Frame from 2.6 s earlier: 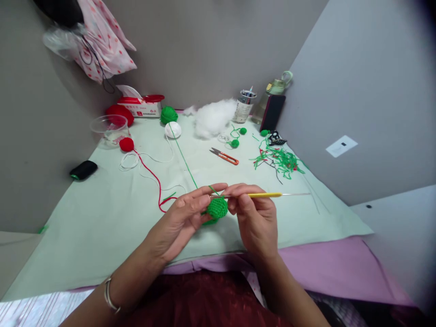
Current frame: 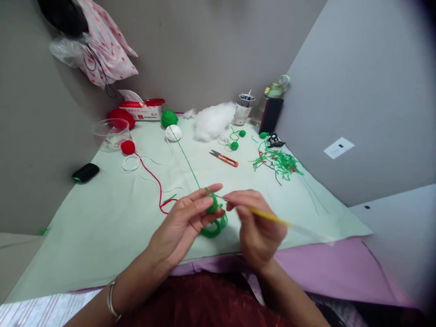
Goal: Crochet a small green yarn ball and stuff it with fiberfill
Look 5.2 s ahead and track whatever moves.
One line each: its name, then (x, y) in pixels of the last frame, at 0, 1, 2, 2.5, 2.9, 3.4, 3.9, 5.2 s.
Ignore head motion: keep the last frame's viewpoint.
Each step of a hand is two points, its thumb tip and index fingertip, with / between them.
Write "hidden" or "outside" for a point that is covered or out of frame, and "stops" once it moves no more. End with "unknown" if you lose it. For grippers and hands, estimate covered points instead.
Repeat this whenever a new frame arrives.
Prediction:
small green crocheted ball: (212, 203) (216, 195) (247, 142) outside (308, 138) (211, 156) (203, 159) (200, 165)
yellow-handled crochet hook: (268, 216) (281, 122) (219, 178) stops
loose coil of green working yarn: (213, 227) (203, 213) (186, 176) (150, 130) (119, 125) (166, 146) stops
left hand: (218, 198)/(220, 190) (230, 192)/(220, 191) (200, 171)/(198, 169) (157, 130)/(158, 123) (132, 114)/(131, 111) (209, 158)/(209, 154) (204, 164)/(194, 164) (200, 162)/(195, 163)
right hand: (234, 205)/(225, 201) (263, 110)/(255, 115) (250, 130)/(252, 129) outside unknown

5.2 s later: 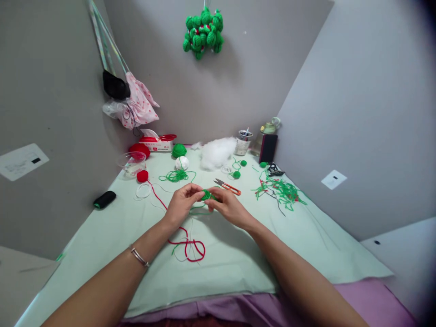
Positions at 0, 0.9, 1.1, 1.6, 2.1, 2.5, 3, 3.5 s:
left hand: (207, 193)/(202, 193) (208, 195)/(200, 195) (206, 194)/(202, 195) (205, 200)/(204, 202) (201, 198)/(207, 192) (203, 201)/(207, 194) (192, 182)/(194, 179) (198, 142)/(198, 140)
right hand: (202, 202)/(203, 199) (204, 196)/(204, 201) (205, 197)/(205, 200) (208, 198)/(208, 200) (207, 194)/(207, 200) (207, 196)/(208, 201) (234, 174)/(230, 171) (218, 159)/(216, 151)

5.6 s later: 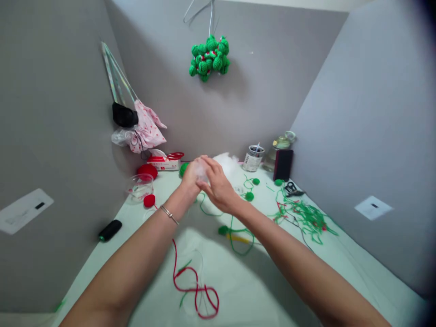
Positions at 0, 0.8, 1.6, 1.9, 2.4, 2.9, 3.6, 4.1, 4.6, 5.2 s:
small green crocheted ball: (223, 231) (221, 228) (227, 230) (220, 227) (217, 228) (209, 251) (218, 215) hidden hidden hidden
handful of white fiberfill: (201, 174) (194, 225) (201, 237) (205, 240) (204, 234) (214, 233) (221, 239) (216, 234) (213, 234) (211, 233)
left hand: (206, 147)/(208, 146) (208, 219)/(204, 203) (215, 224)/(212, 231) (225, 238)/(221, 231) (223, 238)/(217, 232) (215, 216)/(221, 220) (220, 240)/(218, 229) (215, 229)/(213, 221) (215, 224)/(214, 220) (215, 222)/(212, 215)
right hand: (201, 176)/(199, 156) (224, 231)/(218, 228) (227, 218)/(226, 228) (223, 222)/(224, 227) (218, 234)/(223, 236) (215, 253)/(218, 257) (222, 224)/(223, 223) (222, 228)/(215, 230) (221, 231)/(216, 234) (221, 236)/(222, 239)

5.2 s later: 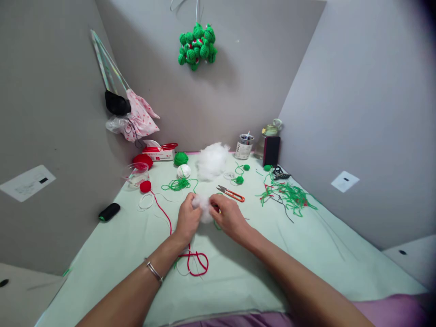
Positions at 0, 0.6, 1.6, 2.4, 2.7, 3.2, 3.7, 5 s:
handful of white fiberfill: (203, 208) (203, 210) (209, 217) (208, 216) (206, 214) (205, 220) (204, 220) (208, 216)
left hand: (206, 199)/(204, 195) (208, 206)/(204, 203) (209, 207)/(201, 204) (208, 207)/(199, 204) (205, 197)/(204, 202) (207, 208)/(200, 205) (209, 205)/(201, 204) (212, 204)/(208, 200)

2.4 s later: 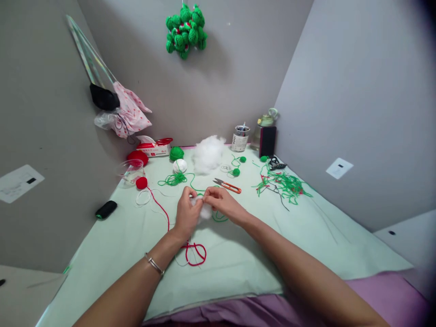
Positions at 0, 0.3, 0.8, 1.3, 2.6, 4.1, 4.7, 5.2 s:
small green crocheted ball: hidden (205, 192) (201, 197) (201, 197) (206, 192) (196, 199) (196, 197) (198, 195)
handful of white fiberfill: (204, 209) (201, 207) (201, 213) (200, 213) (204, 209) (199, 216) stops
left hand: (203, 200)/(195, 198) (200, 190)/(199, 195) (203, 201)/(195, 199) (204, 198)/(196, 197) (207, 197)/(203, 193) (197, 189)/(197, 190) (202, 194)/(196, 195) (205, 196)/(197, 194)
right hand: (203, 199)/(207, 203) (205, 198)/(211, 200) (204, 204)/(206, 206) (207, 204)/(208, 205) (205, 196)/(213, 199) (202, 206)/(203, 207) (202, 204)/(204, 208) (204, 194)/(205, 194)

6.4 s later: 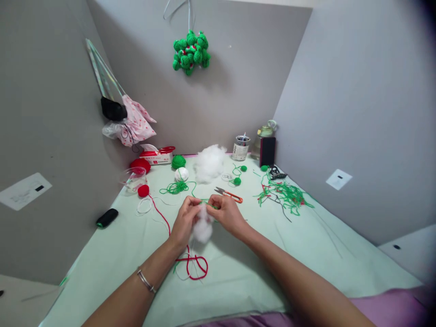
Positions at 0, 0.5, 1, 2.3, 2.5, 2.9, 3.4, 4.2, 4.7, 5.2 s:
handful of white fiberfill: (202, 225) (201, 222) (194, 226) (210, 220) (201, 223) (196, 228) (203, 218) (207, 220) (206, 222) (204, 225)
left hand: (205, 204)/(200, 204) (198, 198)/(199, 197) (197, 199)/(199, 198) (206, 204)/(203, 202) (199, 200)/(200, 197) (200, 201)/(201, 202) (204, 206)/(197, 203) (206, 203)/(201, 208) (202, 202)/(197, 203) (205, 207)/(199, 205)
right hand: (206, 207)/(212, 212) (203, 208)/(205, 214) (205, 209)/(206, 204) (207, 207)/(212, 212) (204, 213)/(207, 218) (206, 202)/(211, 208) (204, 207)/(210, 214) (204, 209)/(211, 214) (201, 212)/(204, 219) (206, 202)/(208, 202)

